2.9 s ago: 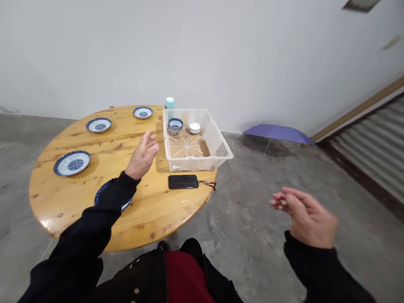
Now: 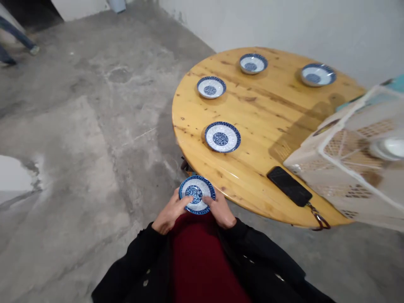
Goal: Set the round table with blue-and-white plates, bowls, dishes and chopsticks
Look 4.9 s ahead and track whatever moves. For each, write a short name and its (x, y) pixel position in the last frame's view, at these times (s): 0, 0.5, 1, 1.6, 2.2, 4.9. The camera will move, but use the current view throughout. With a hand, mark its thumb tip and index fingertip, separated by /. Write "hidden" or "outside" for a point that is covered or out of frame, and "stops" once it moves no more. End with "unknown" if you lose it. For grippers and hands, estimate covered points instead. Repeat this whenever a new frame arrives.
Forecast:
blue-and-white bowl: (197, 194) (180, 131) (215, 93) (258, 68) (267, 75) (226, 126)
left hand: (193, 197)/(190, 190) (177, 131)/(175, 133) (212, 92)/(210, 100) (252, 75)/(250, 79) (261, 79)/(260, 82) (228, 119)/(234, 124)
right hand: (201, 198)/(197, 187) (186, 139)/(184, 132) (215, 106)/(216, 103) (251, 86)/(255, 86) (260, 88)/(264, 89) (226, 138)/(220, 139)

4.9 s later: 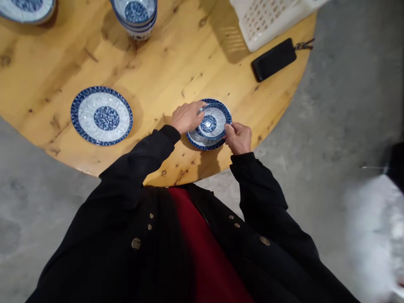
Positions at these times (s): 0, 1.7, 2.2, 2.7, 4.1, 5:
blue-and-white bowl: (211, 121) (204, 131) stops
blue-and-white bowl: (134, 10) (134, 10) (132, 16) outside (114, 117) (111, 120)
left hand: (202, 116)/(206, 107) (124, 47)/(128, 53) (103, 10)/(105, 2) outside (90, 123)/(93, 111) (86, 125)/(90, 118)
right hand: (226, 126)/(226, 134) (184, 45)/(185, 53) unknown

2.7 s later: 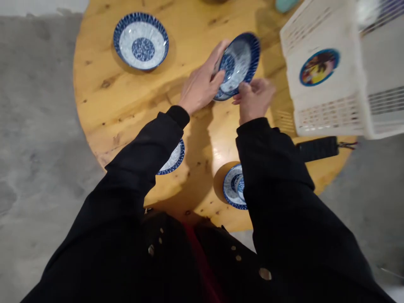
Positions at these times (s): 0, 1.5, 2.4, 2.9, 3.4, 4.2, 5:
blue-and-white bowl: (235, 66) (169, 146) (168, 149) (160, 151) stops
left hand: (216, 76)/(222, 49) (151, 149)/(157, 139) (149, 151)/(152, 145) (150, 147)/(148, 141) (139, 207)/(146, 199) (137, 243)/(146, 231) outside/(2, 183)
right hand: (236, 83)/(239, 86) (173, 162)/(182, 158) (173, 163)/(180, 163) (172, 166)/(181, 167) (202, 238)/(202, 230) (198, 251)/(200, 240) (33, 200)/(46, 196)

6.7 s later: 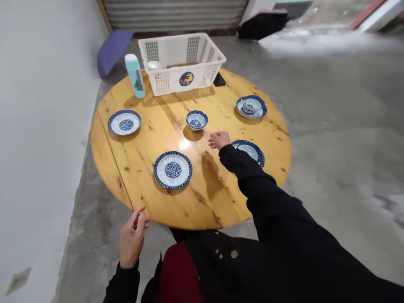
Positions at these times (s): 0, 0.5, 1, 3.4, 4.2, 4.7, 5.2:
blue-and-white bowl: (197, 120) (200, 123) (204, 116) (172, 169) stops
blue-and-white bowl: hidden hidden (191, 120) (191, 120) (151, 127) (125, 122) (125, 124)
left hand: (145, 213)/(145, 208) (149, 164)/(152, 167) (150, 144)/(155, 146) (141, 155)/(148, 157) (137, 122)/(143, 124) (123, 118)/(127, 120) (124, 120)/(129, 121)
right hand: (211, 136)/(210, 138) (208, 124)/(208, 124) (211, 126)/(210, 123) (200, 131)/(199, 132) (157, 134)/(158, 135) (131, 131)/(130, 131) (129, 133)/(128, 132)

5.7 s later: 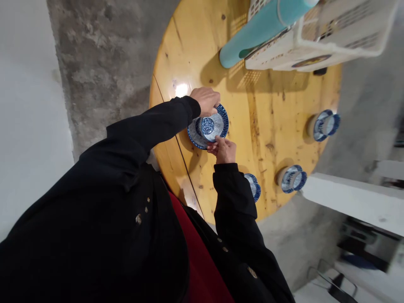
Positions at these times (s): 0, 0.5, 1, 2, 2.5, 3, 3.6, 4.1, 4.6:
blue-and-white bowl: (212, 125) (212, 124) (212, 124) (211, 117) (211, 117) (211, 117) (221, 118) (223, 121) (241, 117)
left hand: (212, 111)/(214, 110) (211, 109)/(215, 110) (212, 110)/(215, 108) (183, 88)/(184, 90) (165, 145)/(165, 143) (206, 132)/(202, 132) (214, 121)/(213, 125) (211, 123)/(212, 125) unknown
right hand: (214, 135)/(216, 142) (213, 136)/(218, 142) (213, 136)/(217, 141) (211, 178)/(205, 175) (226, 212)/(217, 203) (223, 239)/(216, 230) (219, 240)/(213, 233) (216, 235)/(213, 230) (224, 238)/(218, 232)

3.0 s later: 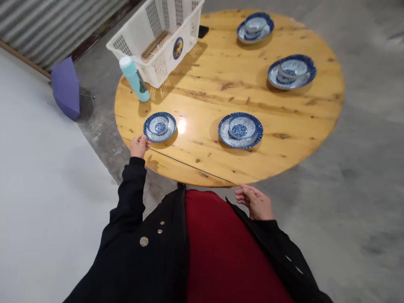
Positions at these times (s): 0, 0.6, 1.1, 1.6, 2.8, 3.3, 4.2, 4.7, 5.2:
blue-and-white bowl: (159, 125) (161, 122) (161, 122) (158, 113) stops
left hand: (145, 136)/(147, 138) (155, 127)/(156, 129) (156, 129)/(156, 129) unknown
right hand: (241, 187)/(240, 186) (255, 195)/(252, 194) (251, 192)/(249, 192) (256, 188)/(253, 188) outside unknown

